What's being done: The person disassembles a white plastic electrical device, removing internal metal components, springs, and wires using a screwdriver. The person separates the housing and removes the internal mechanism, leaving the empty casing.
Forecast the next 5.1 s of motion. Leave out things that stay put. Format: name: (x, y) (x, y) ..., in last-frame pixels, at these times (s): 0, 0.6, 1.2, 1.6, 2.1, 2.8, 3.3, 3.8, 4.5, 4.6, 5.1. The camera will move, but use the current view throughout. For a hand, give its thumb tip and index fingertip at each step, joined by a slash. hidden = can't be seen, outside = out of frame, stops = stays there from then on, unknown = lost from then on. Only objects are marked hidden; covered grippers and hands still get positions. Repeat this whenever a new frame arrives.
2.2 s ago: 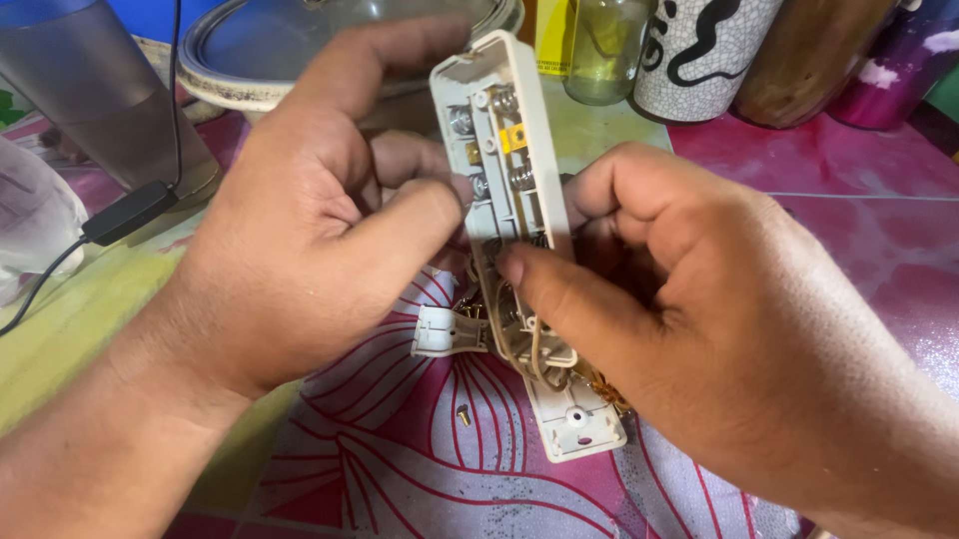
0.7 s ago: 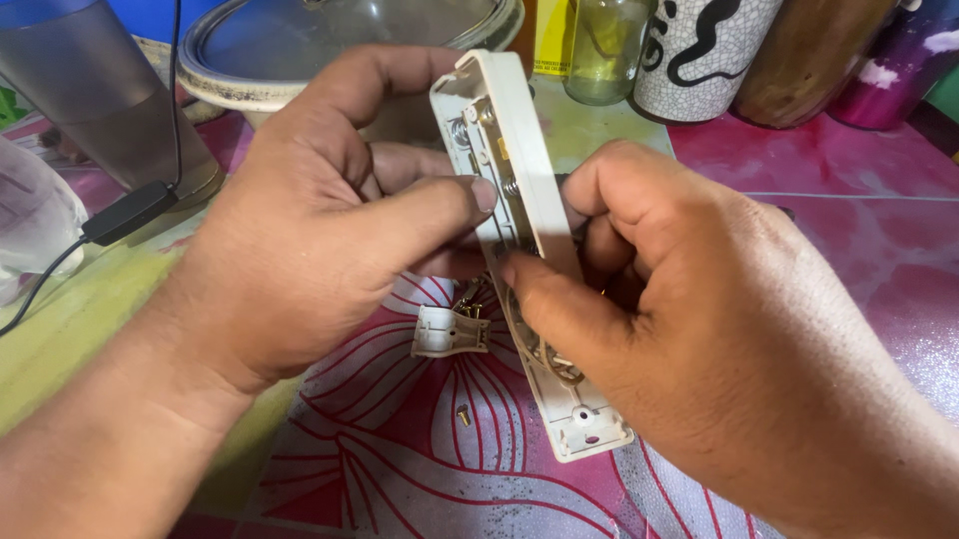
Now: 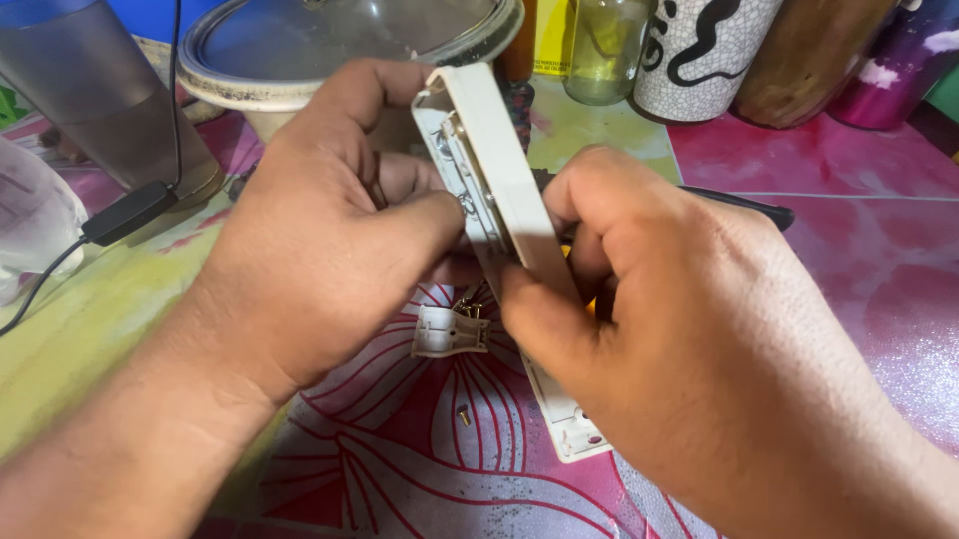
white plastic socket housing: (499, 225) (529, 203) (518, 194) (526, 192) (541, 204) (541, 204) (575, 148) (527, 178) (516, 171) (516, 187) (543, 238)
orange-handled screwdriver: (587, 302) (599, 338) (612, 377) (617, 375) (625, 370) (624, 370) (618, 344) (626, 362) (628, 362) (631, 368) (644, 389)
small metal coil spring: hidden (490, 173) (465, 157) (478, 168) (503, 192) (504, 198) (444, 178) (379, 157) hidden hidden hidden
small metal coil spring: (477, 117) (477, 117) (477, 117) (477, 117) (477, 117) (477, 117) (477, 117) (477, 117) (456, 107) (459, 114) (484, 162)
left hand: (457, 204)/(455, 104) (483, 197)/(488, 168) (468, 193)/(450, 158) (477, 197)/(464, 168) (503, 220)/(503, 193) (501, 232)/(488, 197) (518, 222)/(488, 204) (370, 92)/(417, 131) (416, 107)/(421, 74) (447, 120)/(442, 70) (464, 165)/(476, 127)
right hand: (522, 289)/(583, 265) (538, 264)/(583, 260) (540, 253)/(555, 255) (545, 242)/(560, 247) (554, 238)/(563, 244) (554, 248)/(551, 241) (599, 194)/(611, 211) (561, 230)/(563, 236) (556, 232)/(550, 244) (558, 242)/(565, 247) (540, 252)/(550, 247)

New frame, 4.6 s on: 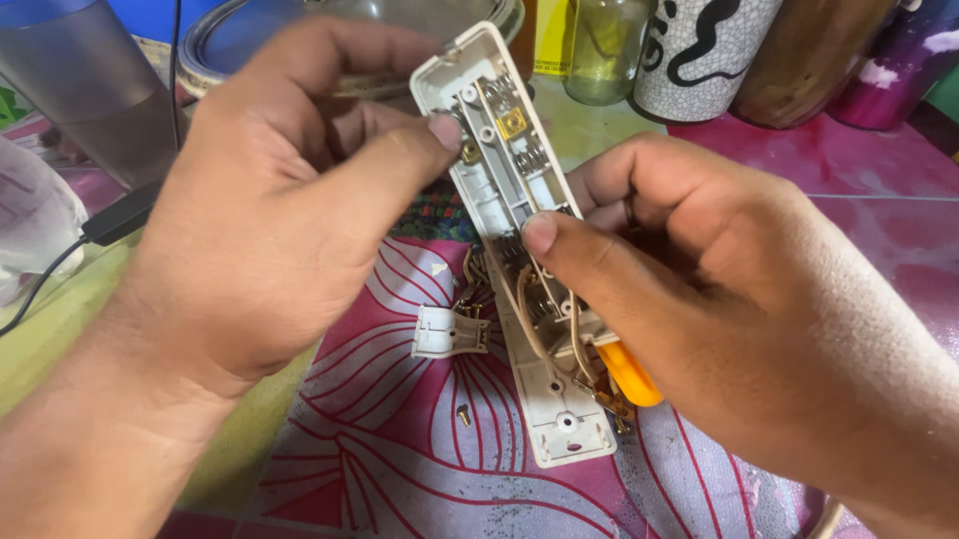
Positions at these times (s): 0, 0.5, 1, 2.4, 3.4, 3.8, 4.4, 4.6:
white plastic socket housing: (512, 192) (540, 242) (535, 246) (538, 263) (544, 272) (556, 267) stops
orange-handled screwdriver: (628, 371) (641, 392) (640, 398) hidden hidden hidden hidden hidden
small metal coil spring: (456, 120) (481, 168) hidden hidden (470, 204) (476, 187) (466, 171) (475, 180)
left hand: (444, 126)/(439, 77) (461, 170)/(473, 133) (454, 165)/(471, 138) (458, 179)/(474, 154) (429, 178)/(451, 161) (477, 201)/(470, 186) (468, 181)/(443, 168) (480, 191)/(459, 175)
right hand: (555, 246)/(562, 250) (537, 256)/(547, 251) (532, 254)/(539, 252) (534, 275)/(554, 243) (539, 281)/(578, 264) (543, 263)/(553, 243) (544, 263)/(561, 252) (548, 260)/(558, 252)

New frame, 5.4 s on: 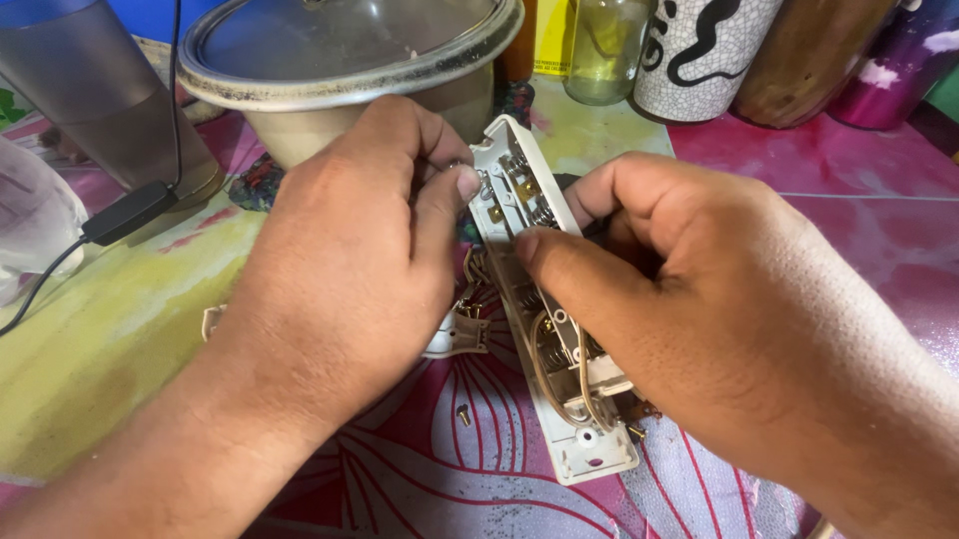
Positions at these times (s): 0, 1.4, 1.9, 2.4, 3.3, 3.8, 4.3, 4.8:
white plastic socket housing: (545, 258) (486, 260) (481, 269) (440, 284) (457, 306) (457, 305) (453, 310) (446, 301)
small metal coil spring: (458, 165) (426, 225) hidden hidden hidden hidden hidden hidden
left hand: (466, 167)/(447, 164) (431, 90)/(486, 182) (459, 82)/(516, 126) (462, 121)/(529, 216) (531, 155)/(552, 265) (525, 152)/(546, 256) (541, 166)/(540, 267) (510, 153)/(505, 245)
right hand: (544, 265)/(569, 279) (512, 271)/(515, 282) (537, 242)/(538, 264) (545, 222)/(527, 191) (563, 217)/(536, 210) (560, 229)/(538, 215) (564, 222)/(538, 213) (558, 217)/(531, 213)

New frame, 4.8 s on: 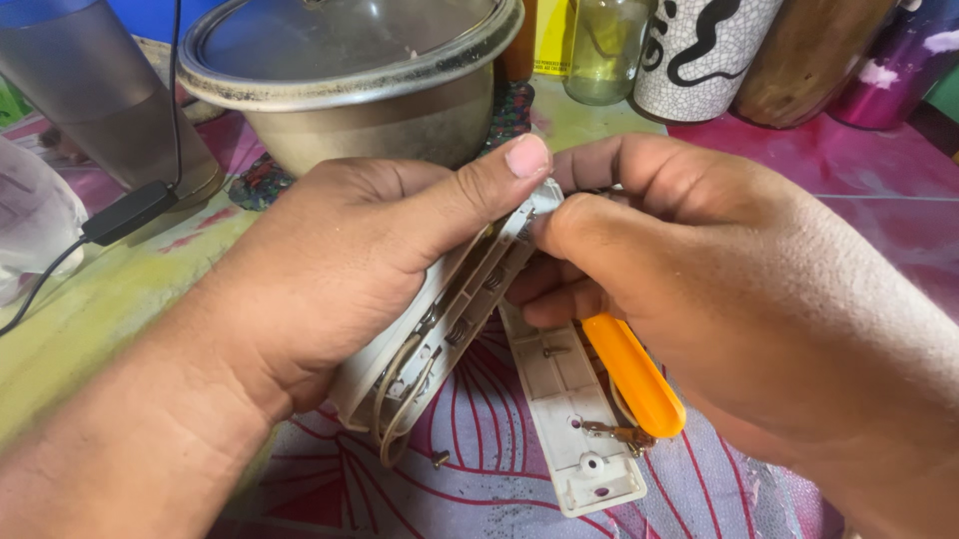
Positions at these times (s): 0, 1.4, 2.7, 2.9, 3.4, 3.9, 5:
white plastic socket housing: (447, 302) (448, 301) (426, 293) (422, 293) (401, 287) (388, 279) (394, 280)
orange-handled screwdriver: (626, 365) (635, 370) hidden hidden (647, 387) (600, 314) (597, 276)
small metal coil spring: hidden (529, 231) (512, 221) (517, 223) (544, 232) (485, 337) (490, 351)
left hand: (511, 155)/(506, 247) (509, 156)/(485, 263) (486, 147)/(485, 240) (477, 141)/(482, 239) (444, 132)/(480, 206) (403, 107)/(452, 174) (375, 65)/(499, 160)
right hand: (559, 219)/(532, 215) (561, 218)/(548, 186) (546, 240)/(565, 234) (534, 236)/(555, 219) (561, 258)/(579, 245) (515, 365)/(533, 331) (527, 282)/(542, 261)

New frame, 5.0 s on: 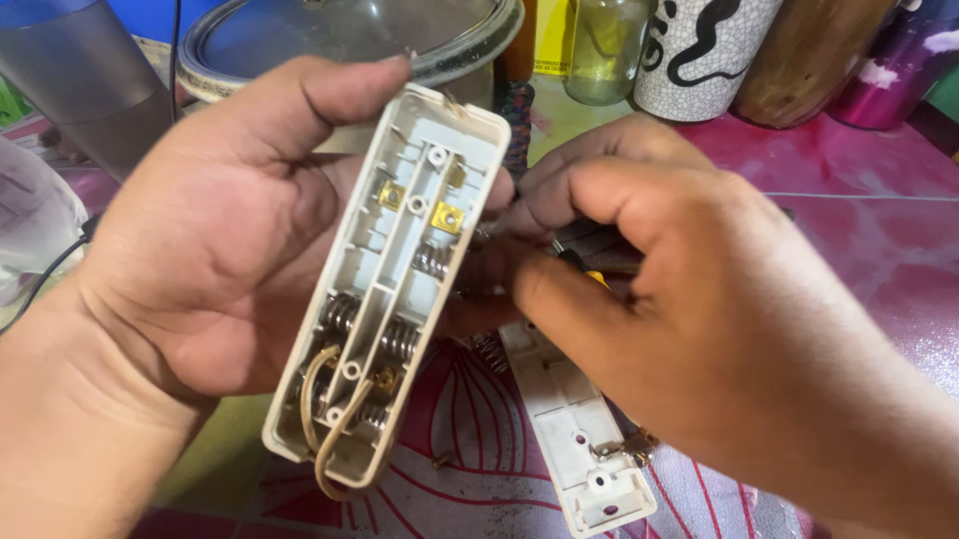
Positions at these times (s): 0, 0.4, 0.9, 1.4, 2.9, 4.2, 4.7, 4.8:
white plastic socket housing: (390, 284) (375, 263) (407, 254) (439, 265) (441, 278) (431, 272) (431, 282) (427, 272)
orange-handled screwdriver: (593, 279) (599, 308) hidden hidden (665, 427) (590, 292) (583, 291) (581, 291)
small metal coil spring: (482, 232) (507, 279) (538, 338) stops
small metal coil spring: (432, 260) (432, 260) (432, 260) hidden hidden (476, 242) (485, 241) (487, 240)
left hand: (369, 71)/(493, 164) (347, 68)/(467, 148) (384, 72)/(472, 149) (426, 89)/(498, 136) (446, 99)/(541, 157) (436, 92)/(519, 155) (447, 109)/(520, 190) (440, 92)/(506, 171)
right hand: (523, 286)/(539, 264) (521, 362)/(544, 321) (507, 274)/(516, 257) (500, 271)/(500, 261) (500, 268)/(505, 248) (488, 276)/(517, 220) (478, 296)/(509, 249) (484, 265)/(518, 233)

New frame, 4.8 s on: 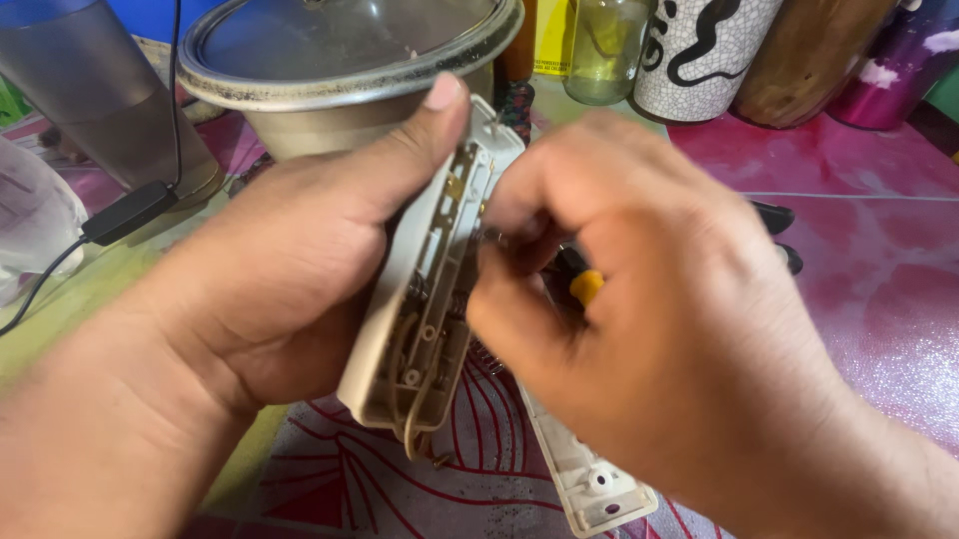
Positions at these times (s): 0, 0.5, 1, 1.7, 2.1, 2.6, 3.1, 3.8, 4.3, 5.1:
white plastic socket housing: (430, 266) (426, 271) (420, 227) (427, 212) (415, 207) (382, 179) (449, 161) (516, 185) (528, 196) (522, 191)
orange-handled screwdriver: (586, 286) (594, 295) (602, 293) (603, 301) (602, 294) (595, 310) (608, 331) (627, 362) (630, 350) (628, 351)
small metal coil spring: (491, 235) (473, 247) (506, 251) (513, 316) hidden hidden hidden hidden hidden hidden
left hand: (446, 86)/(510, 167) (438, 102)/(514, 199) (392, 58)/(470, 125) (370, 44)/(465, 104) (336, 38)/(445, 84) outside/(413, 15) (433, 161)/(484, 48) (491, 262)/(520, 41) (489, 281)/(534, 47) (506, 261)/(529, 34)
right hand: (489, 260)/(524, 227) (486, 279)/(503, 248) (513, 285)/(528, 269) (531, 348)/(565, 314) (530, 296)/(547, 271) (456, 326)/(471, 224) (530, 268)/(529, 204) (539, 180)/(554, 160) (559, 190)/(544, 200) (541, 185)/(538, 186)

